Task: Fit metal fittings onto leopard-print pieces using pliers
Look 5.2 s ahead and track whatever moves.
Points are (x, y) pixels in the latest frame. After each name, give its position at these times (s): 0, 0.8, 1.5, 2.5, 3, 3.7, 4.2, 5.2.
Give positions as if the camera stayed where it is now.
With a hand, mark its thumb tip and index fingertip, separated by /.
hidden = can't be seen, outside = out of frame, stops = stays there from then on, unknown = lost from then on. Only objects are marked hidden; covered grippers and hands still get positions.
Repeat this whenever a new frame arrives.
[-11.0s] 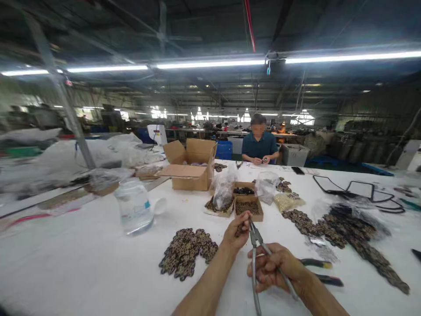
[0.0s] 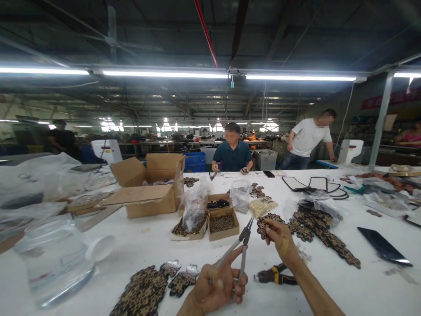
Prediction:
grey-handled round-nose pliers: (243, 239) (253, 244) (255, 247) (256, 249) (259, 245) (255, 245) (246, 263) (239, 286)
leopard-print piece: (264, 227) (270, 228) (271, 229) (275, 233) (276, 237) (274, 240) (277, 248) (260, 244)
left hand: (220, 287)/(246, 248) (224, 294)/(250, 254) (223, 297)/(249, 254) (231, 299)/(244, 246) (228, 288)/(245, 243) (223, 286)/(237, 271) (219, 278)/(228, 275) (261, 245)/(260, 242)
right hand: (267, 227)/(264, 221) (270, 225)/(268, 222) (272, 225)/(269, 222) (272, 228)/(270, 224) (271, 228)/(270, 228) (271, 233)/(265, 233) (271, 238)/(268, 239) (261, 239)/(259, 237)

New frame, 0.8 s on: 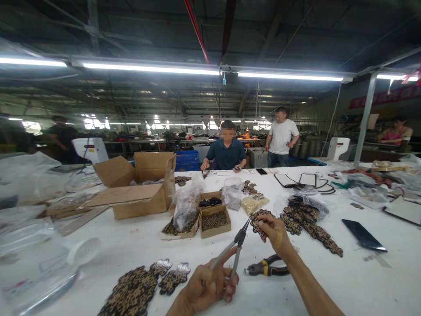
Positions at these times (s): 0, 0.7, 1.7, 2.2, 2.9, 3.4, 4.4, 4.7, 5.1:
grey-handled round-nose pliers: (238, 241) (240, 243) (242, 245) (246, 241) (241, 242) (232, 259) (217, 285) stops
leopard-print piece: (259, 225) (260, 226) (264, 229) (265, 233) (262, 236) (265, 244) (248, 240) (242, 243) (238, 248)
left hand: (212, 291)/(239, 251) (211, 294)/(239, 251) (220, 296)/(233, 244) (217, 285)/(234, 240) (212, 284)/(226, 268) (208, 276)/(217, 273) (249, 241)/(248, 238) (242, 243)/(244, 242) (239, 247)/(242, 247)
right hand: (259, 222)/(257, 219) (261, 222)/(258, 219) (261, 225)/(260, 220) (260, 225)/(260, 225) (260, 229)/(254, 230) (260, 234)/(258, 235) (249, 236)/(247, 234) (245, 241)/(244, 240) (244, 245)/(242, 246)

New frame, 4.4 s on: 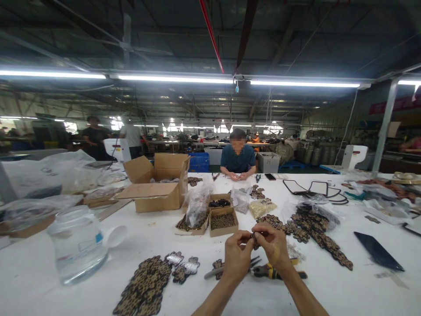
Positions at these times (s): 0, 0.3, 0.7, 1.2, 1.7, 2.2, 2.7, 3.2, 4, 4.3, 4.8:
leopard-print piece: (255, 239) (249, 240) (245, 245) (242, 246) (243, 248) (247, 247) (247, 247) (248, 249) (247, 248) (244, 248) (243, 248)
left hand: (256, 240)/(255, 237) (249, 241)/(251, 240) (247, 244)/(249, 244) (247, 246)/(251, 244) (248, 248)/(252, 246) (247, 250)/(252, 250) (246, 248)/(251, 247) (246, 252)/(251, 253) (245, 249)/(249, 252) (244, 248)/(248, 249) (244, 248)/(248, 249)
right hand: (256, 235)/(254, 233) (252, 240)/(251, 238) (250, 243)/(249, 244) (251, 247)/(251, 241) (252, 249)/(252, 241) (252, 248)/(251, 245) (249, 245)/(252, 242) (252, 248)/(253, 247) (250, 247)/(252, 246) (249, 245)/(251, 243) (250, 245)/(252, 243)

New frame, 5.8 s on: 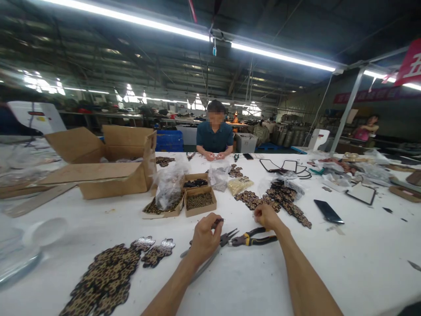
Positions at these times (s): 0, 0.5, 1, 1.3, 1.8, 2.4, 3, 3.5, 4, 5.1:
yellow and black pliers: (247, 239) (247, 239) (247, 239) (247, 239) (247, 239) (247, 239) (243, 247) (247, 232) (235, 224) (241, 213)
leopard-print piece: (216, 223) (215, 227) (217, 228) (217, 228) (217, 230) (216, 230) (203, 224) (201, 225) (208, 228) (224, 225)
small silver metal fitting: hidden hidden (234, 217) (229, 222) (227, 224) (227, 222) hidden hidden hidden hidden
left hand: (221, 223)/(223, 223) (219, 225)/(221, 226) (219, 227)/(223, 228) (221, 228)/(224, 229) (222, 229)/(225, 231) (224, 230)/(226, 229) (211, 222)/(212, 222) (207, 223)/(210, 221) (215, 226)/(218, 226) (228, 225)/(230, 226)
right hand: (259, 219)/(256, 217) (259, 225)/(254, 222) (237, 221)/(236, 215) (231, 225)/(230, 219) (230, 226)/(229, 221) (230, 229)/(230, 222) (251, 262)/(246, 240) (245, 229)/(244, 233) (226, 225)/(229, 218) (230, 222)/(234, 211)

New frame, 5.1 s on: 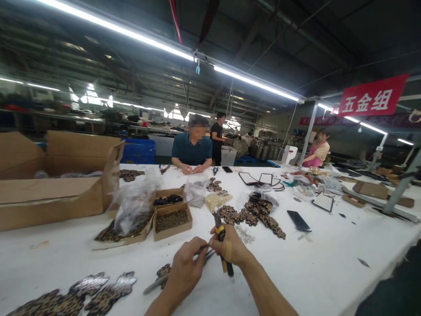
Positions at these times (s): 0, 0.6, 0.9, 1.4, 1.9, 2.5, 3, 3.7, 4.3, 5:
yellow and black pliers: (221, 233) (221, 238) (221, 241) (216, 252) (213, 254) (215, 275) (217, 278) (215, 280) (219, 281) (222, 280)
leopard-print piece: (202, 249) (207, 253) (207, 257) (186, 257) (177, 250) (191, 255) (194, 258) (194, 260) (195, 260) (198, 261)
small silver metal fitting: hidden hidden (210, 258) hidden hidden (200, 254) (202, 255) (201, 259) (202, 260) (204, 261)
left hand: (206, 249)/(209, 250) (206, 253)/(210, 254) (205, 259)/(209, 259) (191, 255)/(196, 250) (181, 248)/(186, 243) (191, 254)/(198, 251) (193, 260)/(201, 254) (192, 264)/(204, 255) (195, 264)/(205, 257) (198, 263)/(205, 260)
right hand: (209, 246)/(214, 232) (212, 249)/(212, 237) (210, 252)/(212, 242) (216, 246)/(212, 255) (216, 268)/(207, 264) (239, 300)/(216, 290) (242, 300)/(221, 293) (242, 301)/(219, 298) (245, 300)/(223, 296) (248, 300)/(226, 297)

